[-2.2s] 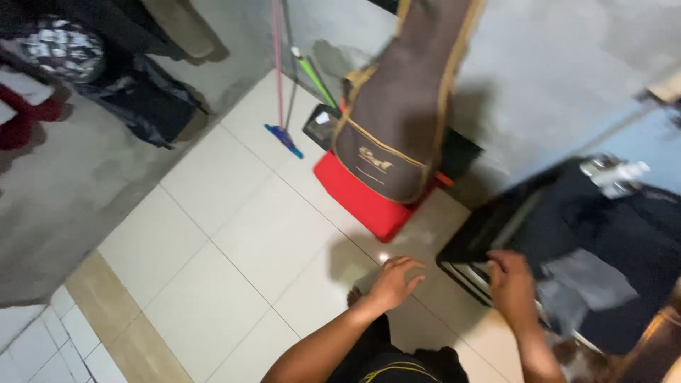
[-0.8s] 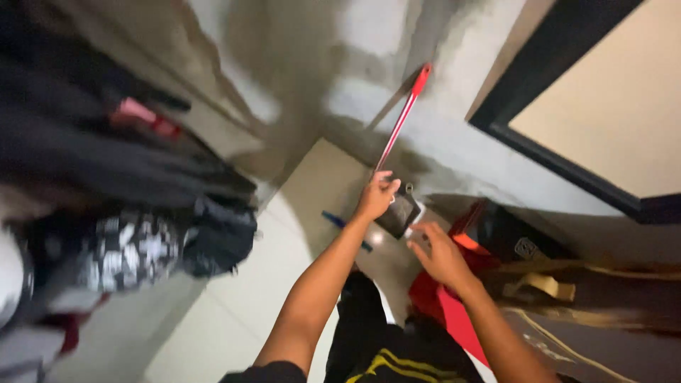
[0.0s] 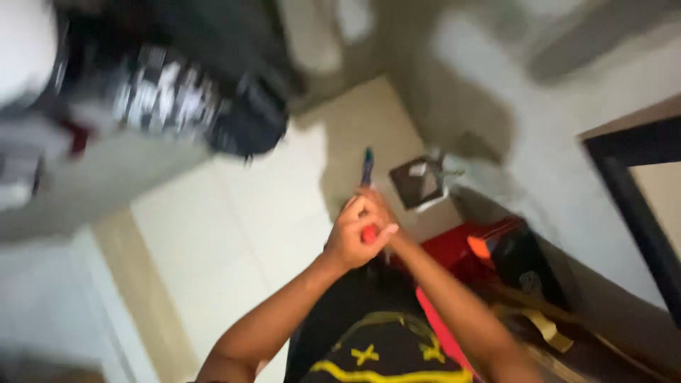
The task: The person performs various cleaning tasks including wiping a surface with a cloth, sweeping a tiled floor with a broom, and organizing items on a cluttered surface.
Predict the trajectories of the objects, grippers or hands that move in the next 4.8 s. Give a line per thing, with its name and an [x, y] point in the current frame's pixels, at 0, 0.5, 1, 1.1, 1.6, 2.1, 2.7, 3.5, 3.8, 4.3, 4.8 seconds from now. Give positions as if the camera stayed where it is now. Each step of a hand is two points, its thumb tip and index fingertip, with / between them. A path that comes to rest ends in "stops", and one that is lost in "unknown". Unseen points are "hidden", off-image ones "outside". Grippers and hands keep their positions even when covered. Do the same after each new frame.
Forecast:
red-handled broom with blue bristles: [366, 188] [291, 265] outside outside [124, 320] outside [55, 319] outside [11, 364] outside outside
left hand: [397, 227]/[380, 232] [298, 294]/[291, 313] outside outside [138, 349]/[146, 351] outside [75, 339]/[78, 339] outside [48, 364]/[63, 374] outside outside
right hand: [357, 216]/[358, 198] [323, 258]/[321, 247] outside outside [196, 305]/[189, 293] outside [147, 284]/[131, 280] outside [92, 324]/[97, 324] outside outside

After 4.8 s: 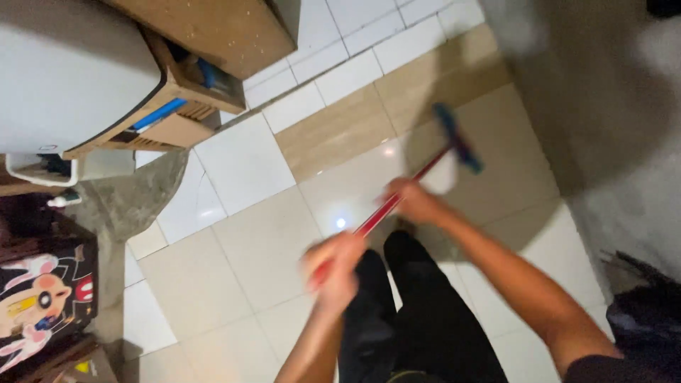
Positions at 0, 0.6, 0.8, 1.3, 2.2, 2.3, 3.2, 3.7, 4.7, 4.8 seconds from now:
red-handled broom with blue bristles: [399, 194] [331, 159] [279, 232] [357, 225] [195, 382] outside [189, 270] [159, 202] [206, 199] [197, 220]
left hand: [369, 211]/[373, 211] [322, 213]/[327, 209] [256, 294]/[270, 306] [307, 326]/[321, 308] outside outside [142, 319]/[136, 348] [68, 281]/[93, 294] [170, 266]/[178, 262] [108, 302]/[144, 308]
right hand: [383, 214]/[386, 202] [336, 180]/[313, 167] [279, 261]/[269, 257] [359, 244]/[346, 236] outside/[219, 372] outside [222, 285]/[219, 285] [199, 211]/[192, 223] [223, 215]/[230, 222] [236, 243]/[228, 249]

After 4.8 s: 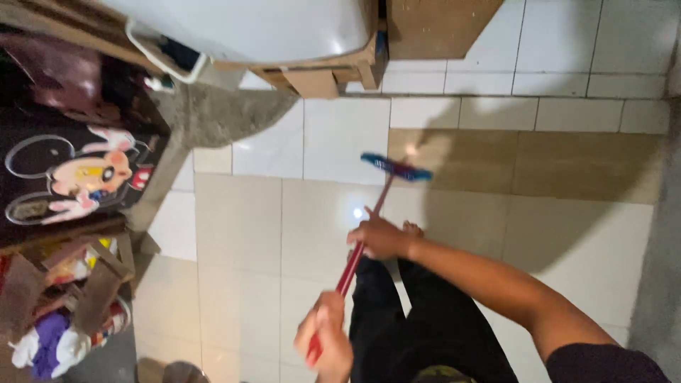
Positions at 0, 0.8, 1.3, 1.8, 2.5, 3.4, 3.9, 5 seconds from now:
red-handled broom with blue bristles: [369, 226] [377, 194] [337, 236] [513, 103] [310, 236] [252, 193] [209, 212] [282, 174]
left hand: [320, 309]/[341, 325] [336, 263]/[351, 281] [331, 305]/[337, 303] [488, 162]/[490, 167] [266, 311]/[273, 337] [222, 248]/[221, 244] [167, 277]/[175, 276] [275, 265]/[276, 269]
right hand: [362, 247]/[352, 248] [364, 197]/[364, 189] [336, 254]/[323, 245] [509, 105]/[496, 103] [297, 251]/[302, 251] [278, 198]/[267, 188] [231, 233]/[233, 232] [293, 184]/[280, 186]

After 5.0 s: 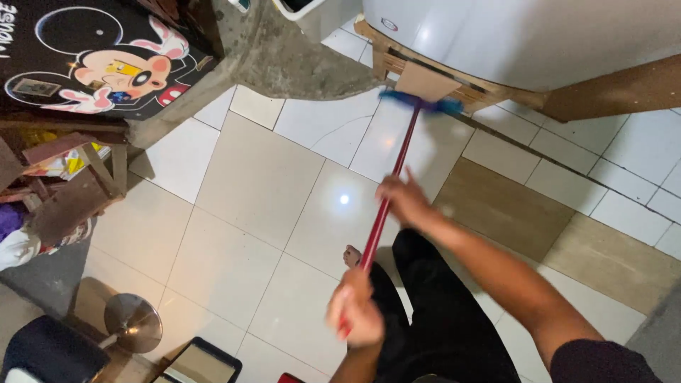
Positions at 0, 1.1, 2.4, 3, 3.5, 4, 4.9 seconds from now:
red-handled broom with blue bristles: [390, 191] [298, 274] [256, 179] [272, 183] [240, 215] [250, 204] [198, 203]
left hand: [352, 288]/[357, 296] [245, 364]/[251, 371] [191, 265]/[195, 264] [189, 244]/[197, 255] [153, 281]/[155, 286] [188, 311]/[206, 302] [158, 270]/[171, 282]
right hand: [393, 204]/[381, 202] [312, 266]/[306, 260] [276, 195]/[278, 195] [300, 192]/[299, 193] [272, 222]/[264, 221] [272, 213]/[266, 206] [237, 211]/[227, 204]

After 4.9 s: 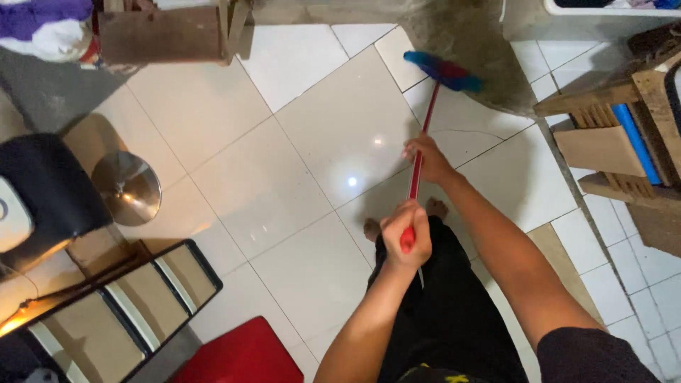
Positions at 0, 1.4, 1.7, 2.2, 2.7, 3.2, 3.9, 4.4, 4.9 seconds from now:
red-handled broom with blue bristles: [421, 147] [335, 128] [352, 98] [301, 119] [268, 232] [213, 154] [188, 205] [164, 116] [164, 224]
left hand: [413, 209]/[417, 229] [314, 208]/[322, 219] [365, 138]/[373, 149] [294, 186]/[309, 183] [252, 297]/[271, 297] [209, 224]/[216, 214] [152, 250]/[172, 264] [156, 152]/[159, 153] [183, 293]/[201, 276]
right hand: [400, 165]/[399, 154] [340, 143]/[335, 145] [353, 137]/[348, 138] [309, 141]/[304, 141] [310, 237]/[302, 241] [249, 162]/[244, 165] [226, 230]/[235, 220] [216, 126]/[205, 126] [195, 226]/[195, 235]

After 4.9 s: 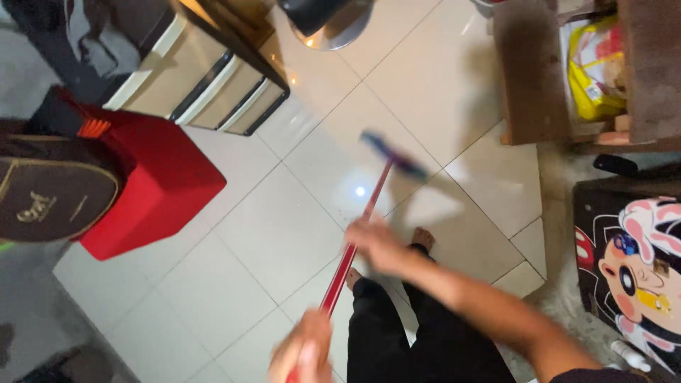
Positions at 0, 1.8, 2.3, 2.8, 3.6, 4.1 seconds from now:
red-handled broom with blue bristles: [360, 229] [234, 277] [205, 382] [162, 362] [191, 360] [87, 362]
left hand: [316, 328]/[334, 331] [228, 366]/[234, 358] outside outside outside outside
right hand: [357, 240]/[349, 247] [260, 280]/[241, 279] [237, 381]/[237, 379] [185, 374]/[194, 364] [221, 359]/[232, 351] [148, 330]/[166, 326]

